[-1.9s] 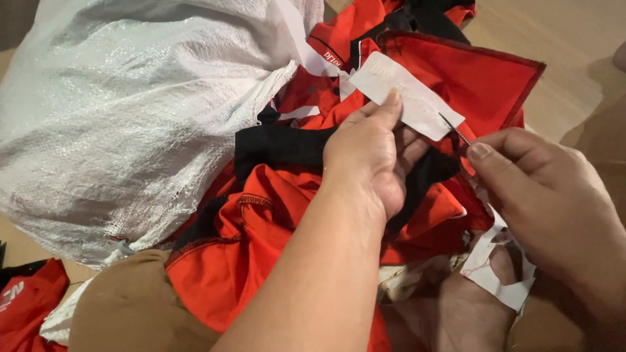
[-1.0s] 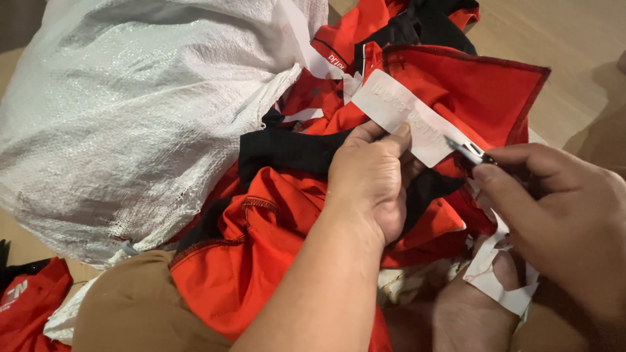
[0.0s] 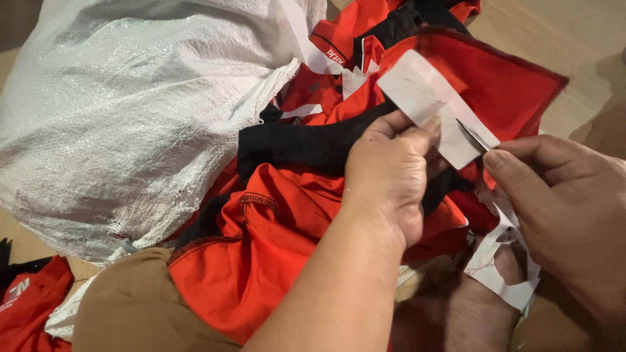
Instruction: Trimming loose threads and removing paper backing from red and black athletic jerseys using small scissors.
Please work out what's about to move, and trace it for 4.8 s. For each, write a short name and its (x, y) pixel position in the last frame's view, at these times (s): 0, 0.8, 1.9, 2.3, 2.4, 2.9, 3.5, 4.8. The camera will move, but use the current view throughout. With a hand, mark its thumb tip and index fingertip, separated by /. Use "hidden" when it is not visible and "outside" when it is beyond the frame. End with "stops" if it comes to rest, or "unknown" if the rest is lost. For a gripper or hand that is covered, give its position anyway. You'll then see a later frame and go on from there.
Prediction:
small black thread snips: (477, 140) (495, 122) (505, 108) (507, 107) (508, 103) (527, 127) (568, 116) (530, 113)
red and black jersey: (333, 191) (344, 192) (354, 193) (353, 193) (353, 193) (326, 194) (341, 194) (343, 190)
white paper backing: (436, 108) (461, 110) (494, 112) (491, 121) (492, 125) (421, 103) (479, 105) (505, 184)
left hand: (439, 118)/(432, 105) (463, 102)/(459, 128) (500, 121)/(501, 147) (503, 132)/(500, 155) (505, 136)/(500, 163) (396, 92)/(411, 96) (518, 135)/(385, 73) (500, 187)/(481, 94)
right hand: (496, 147)/(489, 158) (511, 138)/(502, 144) (521, 128)/(512, 140) (521, 125)/(510, 144) (522, 124)/(511, 142) (529, 145)/(539, 115) (521, 123)/(516, 149) (506, 128)/(484, 119)

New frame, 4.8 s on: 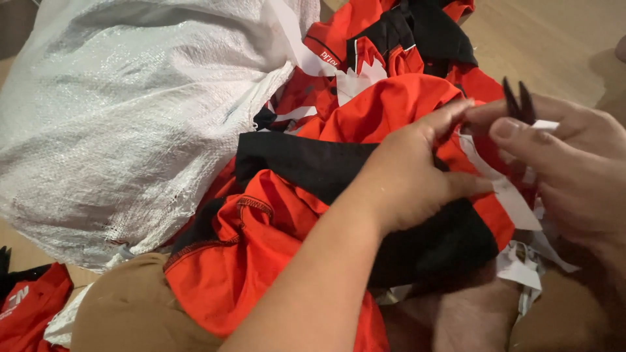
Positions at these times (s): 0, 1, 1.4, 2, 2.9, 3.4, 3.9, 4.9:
small black thread snips: (521, 110) (511, 143) (487, 172) (482, 150) (499, 89) (522, 116) (571, 104) (541, 83)
red and black jersey: (337, 191) (332, 181) (331, 189) (315, 188) (322, 179) (347, 250) (372, 225) (334, 186)
white paper backing: (497, 181) (452, 166) (431, 185) (419, 147) (494, 163) (459, 224) (459, 153) (488, 120)
left hand: (492, 184)/(472, 92) (490, 184)/(462, 156) (448, 189)/(431, 194) (462, 154)/(425, 150) (494, 155)/(435, 159) (427, 246)/(426, 185) (419, 134)/(409, 157) (491, 139)/(480, 130)
right hand: (498, 125)/(476, 117) (471, 157)/(467, 173) (454, 189)/(449, 190) (440, 168)/(477, 190) (462, 111)/(470, 112) (492, 125)/(482, 133) (520, 136)/(512, 105) (501, 115)/(494, 118)

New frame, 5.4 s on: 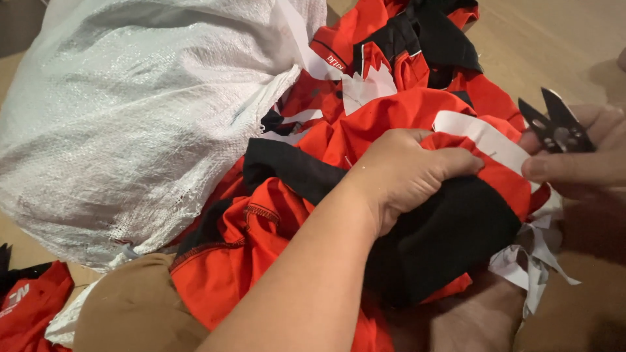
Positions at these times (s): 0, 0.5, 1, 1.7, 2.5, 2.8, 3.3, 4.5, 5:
small black thread snips: (560, 129) (546, 155) (524, 142) (524, 140) (542, 151) (531, 143) (529, 141) (533, 139) (543, 142)
red and black jersey: (337, 186) (395, 224) (394, 225) (398, 224) (403, 227) (403, 228) (405, 227) stops
white paper backing: (487, 139) (459, 101) (475, 104) (475, 101) (481, 105) (482, 104) (486, 103) (521, 110) (533, 110)
left hand: (481, 160)/(469, 156) (459, 109)/(450, 115) (477, 120)/(430, 115) (471, 118)/(425, 116) (479, 121)/(470, 125) (479, 120)/(424, 116) (485, 121)/(447, 114) (503, 124)/(475, 139) (522, 133)/(504, 135)
right hand: (519, 169)/(521, 150) (544, 141)/(513, 154) (530, 146)/(520, 172) (532, 145)/(520, 164) (542, 135)/(560, 195) (539, 152)/(525, 175) (539, 150)/(526, 166) (544, 149)/(537, 170) (550, 149)/(546, 170)

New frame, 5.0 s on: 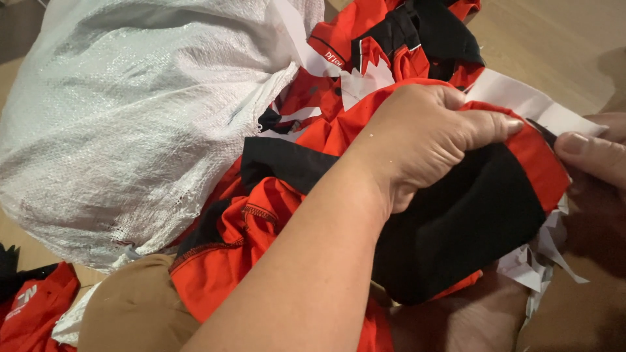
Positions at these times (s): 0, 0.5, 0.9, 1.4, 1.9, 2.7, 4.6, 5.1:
small black thread snips: (546, 135) (532, 134) (547, 136) (554, 149) (542, 152) (535, 149) (564, 130) (565, 134)
red and black jersey: (403, 220) (407, 227) (404, 221) (409, 224) (414, 221) (420, 217) (366, 197) (368, 200)
white paper backing: (533, 103) (540, 119) (545, 115) (524, 116) (548, 135) (551, 135) (600, 109) (605, 113)
left hand: (522, 127)/(504, 130) (536, 142)/(509, 152) (540, 128)/(495, 142) (525, 147)/(486, 93) (529, 164)/(471, 61) (529, 164)/(470, 58) (533, 140)/(528, 147) (540, 131)/(526, 160)
right hand: (553, 142)/(549, 164) (543, 144)/(518, 152) (554, 138)/(562, 181) (554, 136)/(563, 194) (557, 149)/(583, 202) (548, 152)/(567, 192) (585, 130)/(572, 168) unknown

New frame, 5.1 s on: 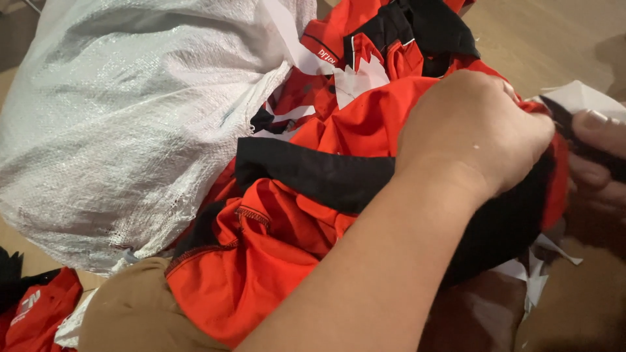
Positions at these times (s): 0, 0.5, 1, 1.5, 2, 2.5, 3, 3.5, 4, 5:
small black thread snips: (557, 124) (559, 127) (554, 117) (567, 110) (505, 131) (522, 139) (523, 134) (545, 130) (532, 144) (514, 151)
red and black jersey: (357, 196) (358, 195) (357, 192) (371, 202) (327, 212) (355, 199) (357, 197) (354, 199) (333, 195) (327, 194)
white paper backing: (585, 101) (577, 111) (575, 109) (409, 115) (446, 183) (472, 129) (479, 134) (471, 126) (462, 124) (446, 141)
left hand: (523, 122)/(511, 151) (499, 151)/(514, 148) (482, 142)/(499, 146) (358, 125)/(364, 116) (438, 193)/(401, 171) (453, 142)/(421, 133) (465, 151)/(432, 136) (458, 131)/(397, 94) (444, 124)/(355, 83) (428, 151)/(357, 66)

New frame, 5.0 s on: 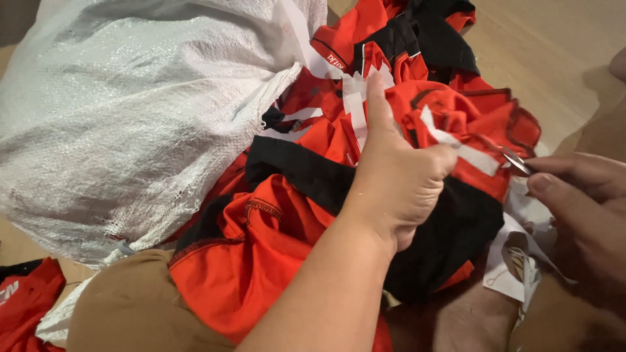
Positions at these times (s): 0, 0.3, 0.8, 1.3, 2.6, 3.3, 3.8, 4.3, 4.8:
small black thread snips: (518, 164) (498, 159) (504, 126) (467, 125) (459, 143) (465, 143) (468, 142) (494, 131) (481, 151)
red and black jersey: (340, 196) (329, 204) (311, 197) (369, 208) (376, 210) (374, 223) (386, 238) (389, 215) (390, 215)
white paper backing: (462, 150) (438, 166) (407, 124) (394, 110) (393, 133) (414, 128) (426, 134) (421, 125) (422, 124)
left hand: (446, 157)/(377, 72) (438, 124)/(332, 156) (421, 129)/(399, 108) (406, 120)/(357, 80) (411, 154)/(313, 106) (440, 142)/(324, 69) (442, 155)/(332, 75) (431, 149)/(336, 104) (383, 86)/(365, 73)
right hand: (535, 179)/(519, 172) (479, 174)/(470, 164) (526, 141)/(502, 131) (482, 134)/(478, 119) (473, 153)/(471, 143) (484, 148)/(476, 148) (483, 149)/(481, 150) (501, 145)/(499, 131) (466, 166)/(478, 131)

